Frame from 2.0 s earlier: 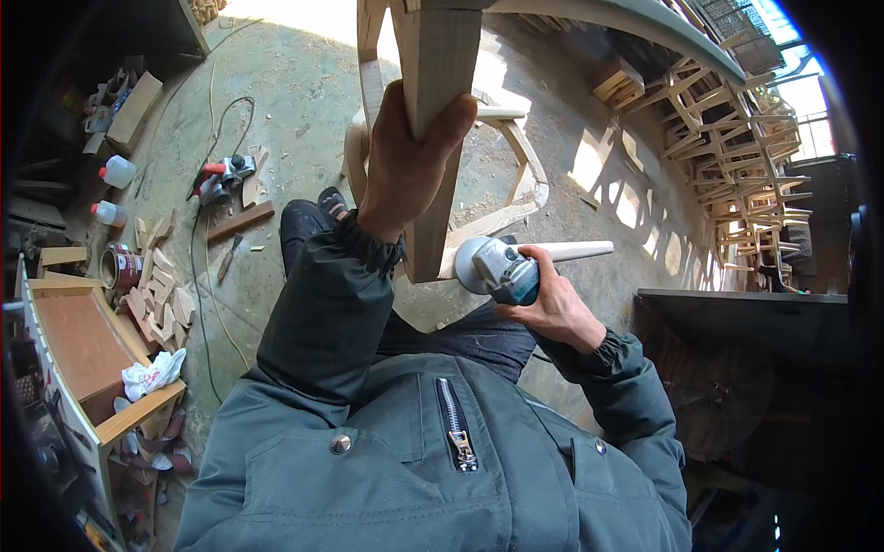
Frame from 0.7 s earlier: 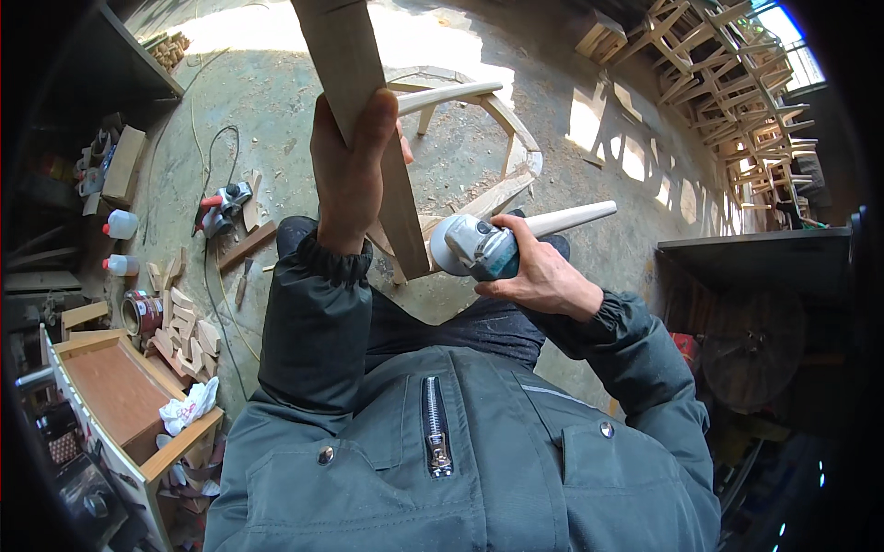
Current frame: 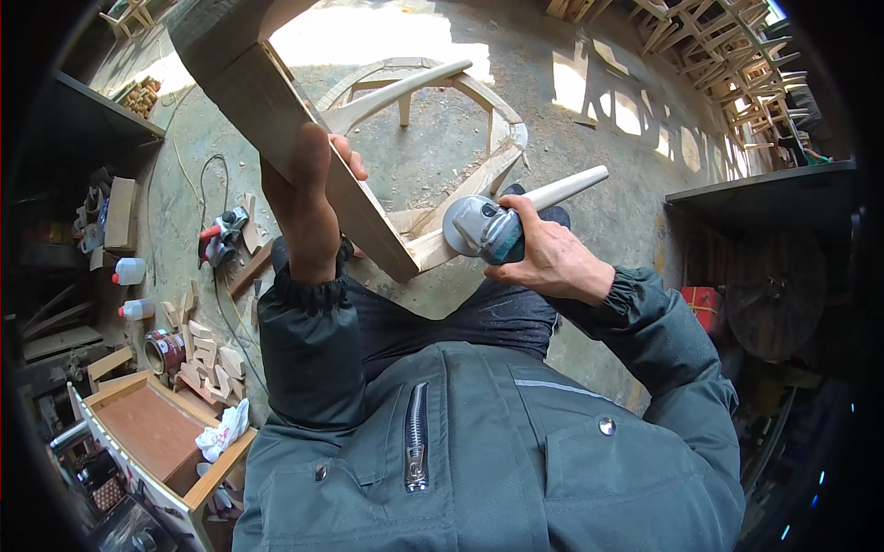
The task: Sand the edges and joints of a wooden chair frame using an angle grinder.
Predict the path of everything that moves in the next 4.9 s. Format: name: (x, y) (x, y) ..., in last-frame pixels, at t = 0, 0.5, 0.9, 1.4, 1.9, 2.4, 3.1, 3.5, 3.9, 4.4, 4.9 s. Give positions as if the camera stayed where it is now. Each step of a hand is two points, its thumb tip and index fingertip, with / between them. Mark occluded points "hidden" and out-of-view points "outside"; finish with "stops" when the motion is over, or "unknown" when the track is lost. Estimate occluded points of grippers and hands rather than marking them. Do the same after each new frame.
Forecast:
unfinished wooden chair frame: (338, 177) (333, 175) (336, 176) (339, 179) (334, 175) (332, 172) (331, 170) (332, 164) (324, 163) (329, 165) (332, 169)
teal and silver angle grinder: (492, 232) (468, 242) (469, 236) (450, 240) (461, 242) (481, 243) (500, 231) (479, 237) (481, 246) (506, 233) (505, 227)
left hand: (307, 129)/(310, 106) (295, 118)/(311, 109) (297, 127)/(304, 105) (300, 132)/(306, 108) (284, 122)/(299, 104) (295, 116)/(302, 96) (303, 109)/(317, 122) (304, 108)/(316, 120) (295, 106)/(309, 116) (298, 108)/(304, 92) (305, 115)/(316, 119)
right hand: (496, 272)/(507, 202) (475, 281)/(480, 214) (473, 274)/(484, 204) (457, 279)/(465, 212) (464, 281)/(475, 212) (480, 283)/(498, 215) (495, 272)/(518, 205) (482, 280)/(493, 209) (483, 284)/(503, 214) (501, 274)/(524, 206) (504, 266)/(521, 199)

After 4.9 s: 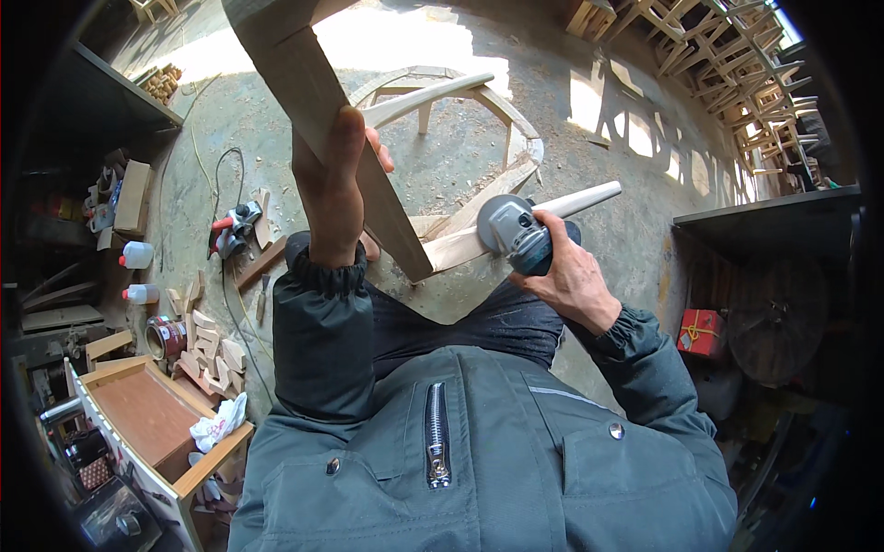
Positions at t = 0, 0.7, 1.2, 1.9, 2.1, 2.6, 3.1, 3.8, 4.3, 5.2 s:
unfinished wooden chair frame: (367, 166) (370, 142) (372, 139) (378, 145) (360, 146) (369, 166) (372, 166) (355, 155) (353, 124) (352, 124)
teal and silver angle grinder: (522, 239) (544, 236) (538, 226) (521, 220) (484, 238) (493, 251) (505, 235) (575, 230) (578, 287) (495, 224)
left hand: (349, 111)/(355, 117) (376, 134)/(363, 107) (389, 151)/(372, 121) (402, 167)/(372, 129) (379, 151)/(368, 131) (355, 128)/(351, 108) (361, 133)/(355, 111) (337, 89)/(345, 99) (313, 61)/(316, 75) (355, 121)/(357, 130)
right hand: (519, 276)/(540, 212) (535, 270)/(564, 213) (537, 256)/(554, 204) (524, 247)/(531, 196) (493, 271)/(497, 211) (495, 292)/(507, 226) (508, 269)/(518, 206) (550, 250)/(594, 195) (584, 289)/(597, 254) (484, 268)/(513, 184)

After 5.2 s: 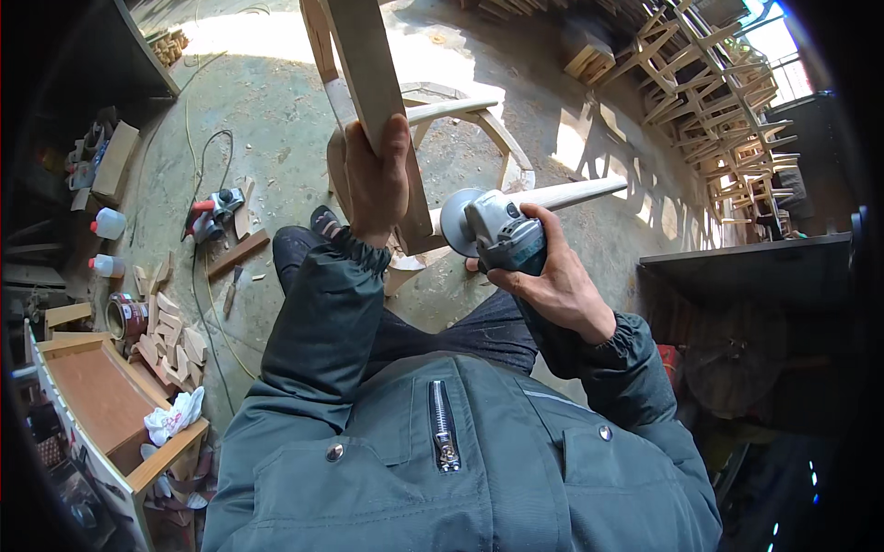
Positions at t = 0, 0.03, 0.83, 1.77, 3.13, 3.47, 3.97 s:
unfinished wooden chair frame: (387, 124) (388, 125) (384, 117) (384, 133) (409, 125) (397, 92) (420, 95)
teal and silver angle grinder: (507, 239) (508, 239) (519, 241) (498, 248) (581, 350) (575, 346) (573, 340)
left hand: (395, 122)/(387, 131) (396, 122)/(388, 131) (391, 111)/(383, 122) (401, 149)/(394, 150) (336, 56)/(363, 83) outside/(388, 8) (368, 157)/(400, 136)
right hand: (495, 277)/(525, 206) (495, 278)/(524, 206) (508, 276)/(546, 208) (492, 286)/(518, 220) (615, 348)/(587, 329) (611, 345)/(585, 326) (604, 335)/(584, 319)

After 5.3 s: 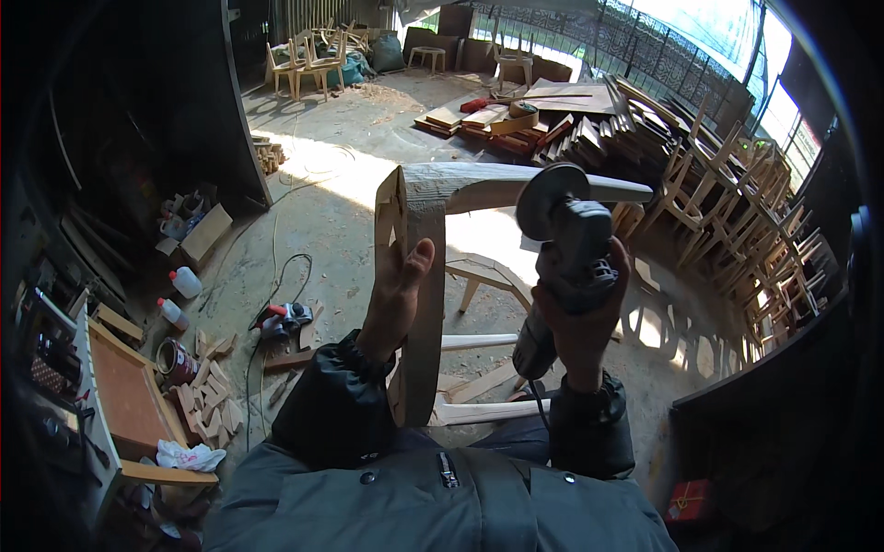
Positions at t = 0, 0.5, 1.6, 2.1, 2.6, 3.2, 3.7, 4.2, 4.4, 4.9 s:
unfinished wooden chair frame: (428, 276) (479, 291) (510, 309) (509, 310) (499, 311) stops
teal and silver angle grinder: (572, 265) (560, 315) (575, 296) (575, 308) (570, 302) (567, 304) (552, 305) (584, 305) stops
left hand: (417, 244)/(425, 253) (477, 263)/(477, 266) (502, 270)/(503, 291) (507, 276)/(502, 294) (495, 281)/(491, 293) (496, 285)/(490, 295) (495, 281)/(491, 295) (486, 291)/(479, 291) (487, 292)/(484, 279) (486, 296)/(479, 291)
right hand: (535, 289)/(604, 237) (529, 320)/(585, 300) (538, 310)/(600, 282) (540, 318)/(598, 299) (530, 317)/(591, 294) (531, 316)/(590, 295) (515, 320)/(579, 299) (548, 322)/(611, 294) (546, 321)/(610, 284) (547, 324)/(608, 296)

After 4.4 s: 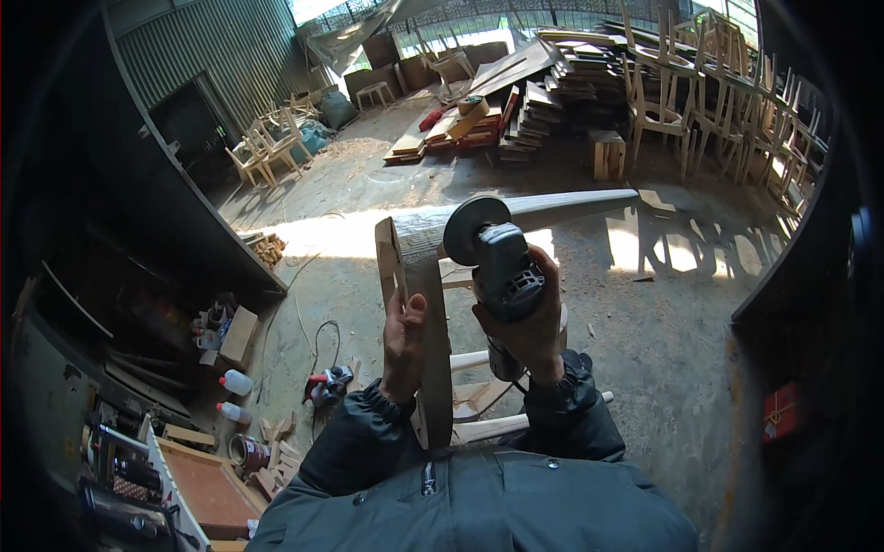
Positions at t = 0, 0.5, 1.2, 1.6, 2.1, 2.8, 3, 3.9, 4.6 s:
unfinished wooden chair frame: (434, 320) (435, 321) (435, 315) (439, 316) (438, 325) (448, 309) (440, 301) (376, 309) (422, 329)
teal and silver angle grinder: (504, 273) (511, 279) (527, 281) (535, 279) (525, 270) (660, 337) (703, 411) (705, 435) (668, 419)
left hand: (411, 304)/(422, 291) (406, 310)/(419, 304) (410, 304)/(418, 303) (415, 306)/(421, 300) (417, 318)/(417, 295) (461, 331)/(452, 313) (438, 296)/(435, 288) (293, 229)/(311, 239) (347, 236)/(368, 250)
right hand: (476, 310)/(527, 245) (482, 311)/(535, 257) (494, 308)/(548, 264) (505, 299)/(558, 260) (503, 314)/(548, 233) (663, 319)/(698, 300) (732, 390)/(739, 382) (735, 418)/(739, 416) (696, 393)/(681, 394)

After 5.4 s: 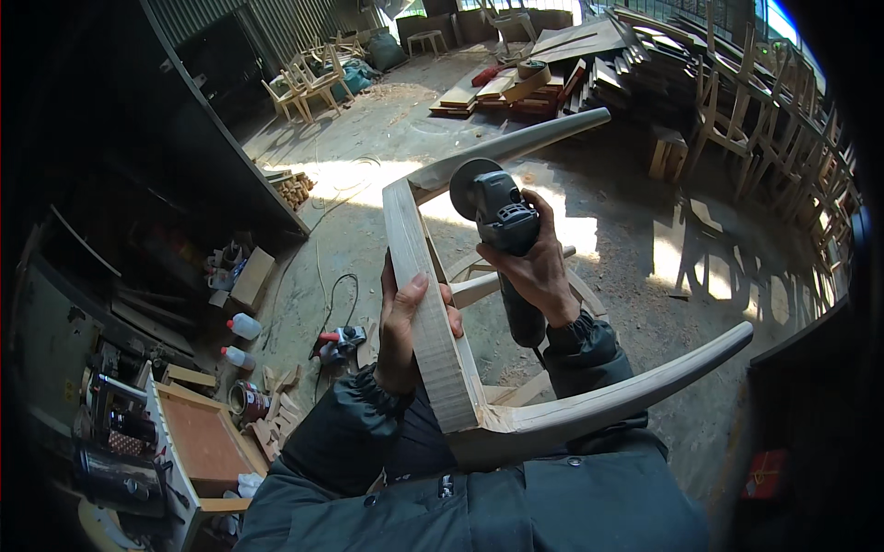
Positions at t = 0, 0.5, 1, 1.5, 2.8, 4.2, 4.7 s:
teal and silver angle grinder: (504, 221) (481, 208) (473, 193) (497, 187) (467, 218) (458, 200) (461, 188)
left hand: (419, 281)/(418, 257) (422, 280)/(411, 251) (424, 285)/(414, 253) (427, 289)/(409, 250) (417, 282)/(430, 270) (416, 283)/(438, 288) (421, 286)/(433, 273)
right hand: (483, 252)/(524, 191) (465, 244)/(499, 182) (452, 225)/(492, 166) (477, 219)/(518, 163) (446, 256)/(490, 196) (440, 241)/(480, 180) (446, 224)/(488, 164)

